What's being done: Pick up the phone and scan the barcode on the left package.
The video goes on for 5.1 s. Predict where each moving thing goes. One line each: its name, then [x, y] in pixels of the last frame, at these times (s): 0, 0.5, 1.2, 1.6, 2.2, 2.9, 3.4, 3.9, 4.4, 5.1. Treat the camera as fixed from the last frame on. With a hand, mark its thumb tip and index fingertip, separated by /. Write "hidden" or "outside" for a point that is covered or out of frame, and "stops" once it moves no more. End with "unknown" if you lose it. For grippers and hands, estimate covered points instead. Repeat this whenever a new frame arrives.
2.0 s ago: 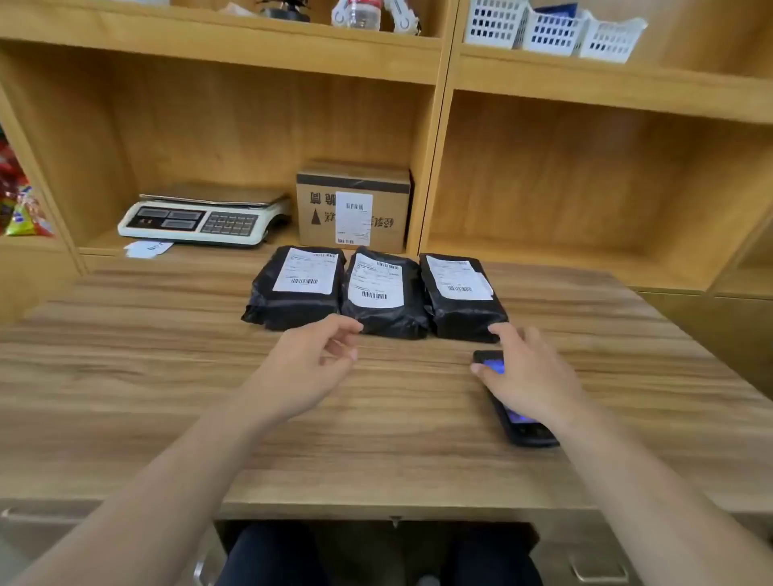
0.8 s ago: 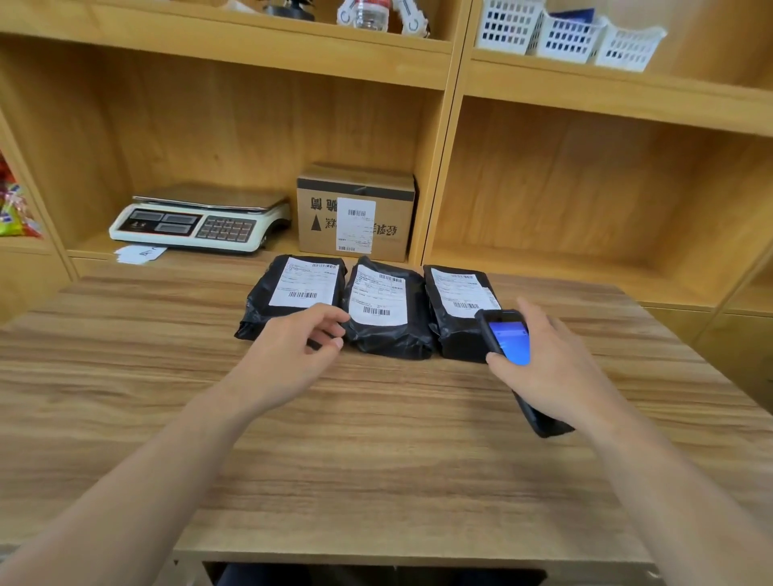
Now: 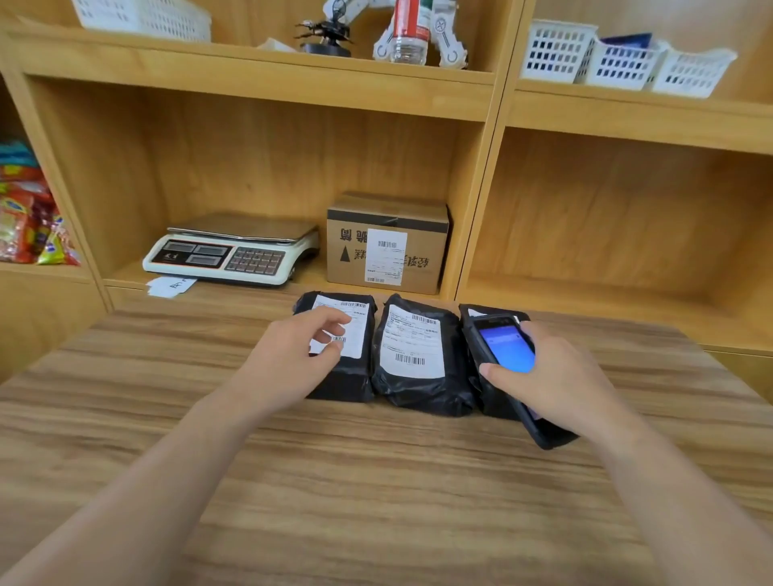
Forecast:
black rugged phone: [517, 375] [457, 336] [450, 335] [451, 335] [435, 341] [422, 340] [407, 361] [402, 375] [410, 362] [455, 334]
black package with white label: [329, 344] [329, 344] [326, 341] [325, 337] [333, 273] [337, 250] [315, 247] [311, 246] [320, 262] [324, 319]
left hand: [335, 341]/[350, 321] [319, 314]/[315, 285] [321, 326]/[315, 337] [307, 315]/[309, 326] [298, 268]/[303, 277] [297, 246]/[298, 252] [282, 251]/[281, 254] [278, 248]/[276, 252] [285, 254]/[284, 260] [299, 294]/[295, 303]
right hand: [480, 363]/[507, 328] [427, 337]/[443, 304] [420, 337]/[436, 306] [420, 338]/[440, 300] [404, 343]/[421, 301] [393, 347]/[405, 297] [370, 366]/[392, 305] [365, 377]/[382, 320] [374, 368]/[395, 305] [420, 343]/[439, 292]

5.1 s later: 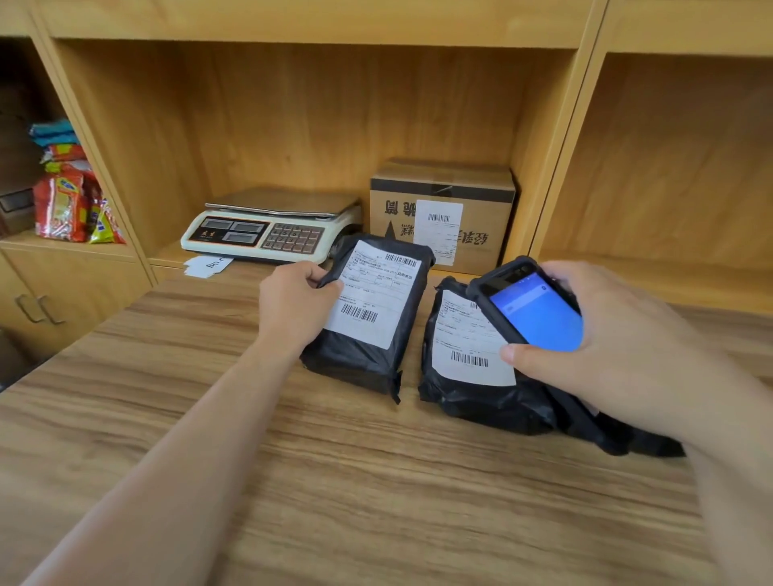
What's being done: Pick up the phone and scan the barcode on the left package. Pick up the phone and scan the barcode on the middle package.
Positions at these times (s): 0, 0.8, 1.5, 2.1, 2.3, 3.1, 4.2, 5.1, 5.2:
black rugged phone: [558, 346] [574, 333] [623, 327] [640, 342] [647, 349] [637, 358] [638, 347] [594, 367] [595, 368]
black package with white label: [366, 311] [360, 332] [381, 330] stops
black package with white label: [481, 354] [481, 354] [481, 354] [483, 354] [485, 355] [472, 331] [485, 225] [472, 178] [470, 175]
left hand: [337, 278]/[333, 288] [334, 303]/[330, 314] [403, 301]/[409, 272] [458, 322]/[465, 298] [462, 334]/[466, 306] [448, 313]/[458, 286] [429, 262]/[450, 191] [417, 237]/[433, 157] [416, 236]/[431, 153]
right hand: [500, 355]/[521, 278] [514, 344]/[536, 269] [564, 333]/[589, 283] [586, 349]/[601, 307] [588, 350]/[608, 325] [579, 356]/[601, 313] [583, 348]/[598, 316] [543, 378]/[544, 314] [544, 377]/[544, 311]

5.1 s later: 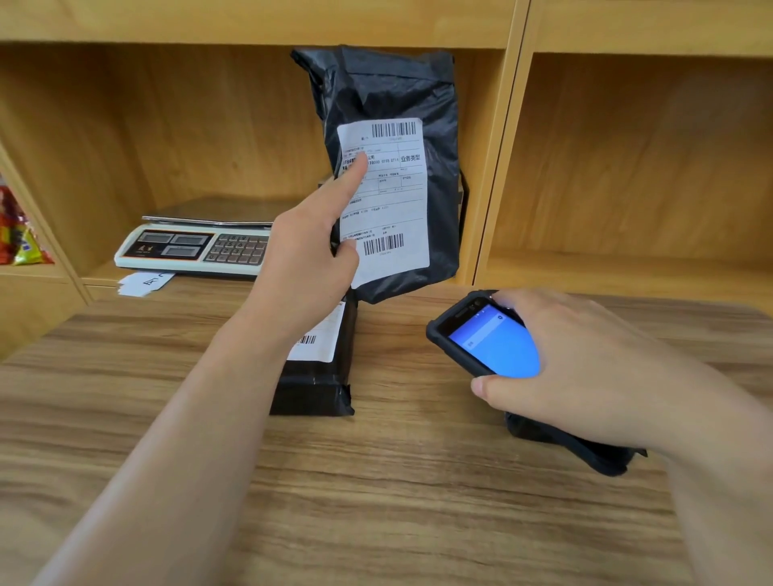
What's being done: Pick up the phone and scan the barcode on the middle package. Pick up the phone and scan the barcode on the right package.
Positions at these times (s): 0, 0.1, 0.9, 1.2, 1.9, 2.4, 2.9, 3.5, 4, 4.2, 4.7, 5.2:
black rugged phone: [522, 369] [522, 369] [518, 364] [525, 350] [542, 336] [572, 328] [578, 325] [620, 315] [682, 309] [692, 309] stops
black package with white label: [390, 178] [388, 174] [384, 190] [391, 233] [419, 335] [415, 351] [413, 360] stops
black package with white label: [556, 405] [556, 405] [556, 405] [556, 405] [556, 405] [556, 405] [556, 405] [556, 405] [556, 405] [556, 405] [620, 366] [624, 359]
left hand: [344, 242]/[353, 157] [342, 240]/[350, 153] [347, 243]/[347, 160] [360, 246]/[356, 193] [374, 316]/[389, 282] [368, 327]/[385, 294] [371, 336]/[381, 312] [373, 294]/[369, 256] [490, 319]/[495, 265] [511, 332]/[520, 307] [512, 341]/[514, 321] [505, 338]/[516, 313]
right hand: [468, 384]/[475, 315] [469, 384]/[475, 312] [466, 384]/[477, 297] [471, 367]/[485, 288] [487, 352]/[501, 275] [518, 335]/[532, 259] [524, 330]/[539, 250] [566, 310]/[575, 240] [621, 301]/[638, 239] [629, 297]/[644, 239] [628, 299]/[649, 245] [633, 295]/[651, 246]

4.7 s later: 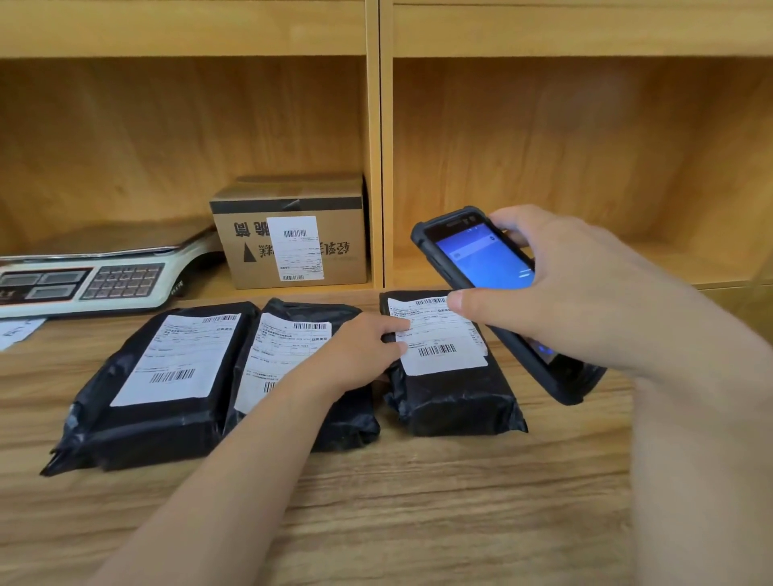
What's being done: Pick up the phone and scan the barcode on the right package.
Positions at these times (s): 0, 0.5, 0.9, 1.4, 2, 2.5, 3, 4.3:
black rugged phone: [505, 298] [513, 294] [524, 286] [560, 339] [547, 417] [539, 414] [537, 416] [545, 397]
black package with white label: [447, 360] [441, 354] [427, 315] [415, 280] [417, 252] [423, 247] [421, 249] [432, 341]
left hand: [404, 341]/[409, 321] [397, 339]/[407, 312] [383, 312]/[380, 270] [385, 293]/[375, 235] [388, 295]/[377, 218] [391, 295]/[382, 218] [389, 294]/[380, 219] [398, 347]/[402, 306]
right hand: [445, 295]/[470, 239] [455, 289]/[481, 238] [467, 277]/[496, 223] [498, 341]/[520, 292] [482, 418]/[501, 338] [478, 407]/[498, 355] [476, 411]/[494, 352] [492, 397]/[522, 315]

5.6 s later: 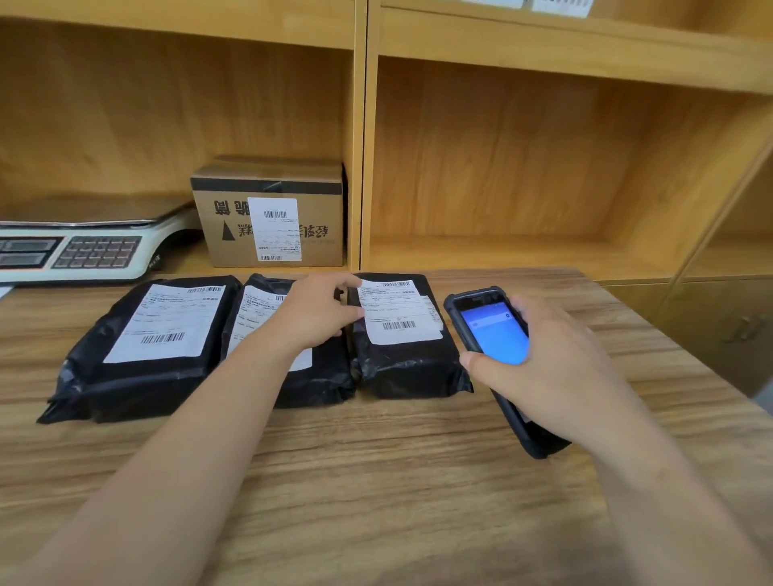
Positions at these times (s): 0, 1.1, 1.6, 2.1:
black rugged phone: [507, 365] [515, 481] [525, 511] [529, 517]
left hand: [361, 306]/[362, 278] [347, 351]/[357, 315] [344, 359]/[355, 319] [334, 358]/[332, 290]
right hand: [463, 355]/[489, 312] [470, 470]/[513, 428] [487, 499]/[537, 463] [485, 500]/[537, 460]

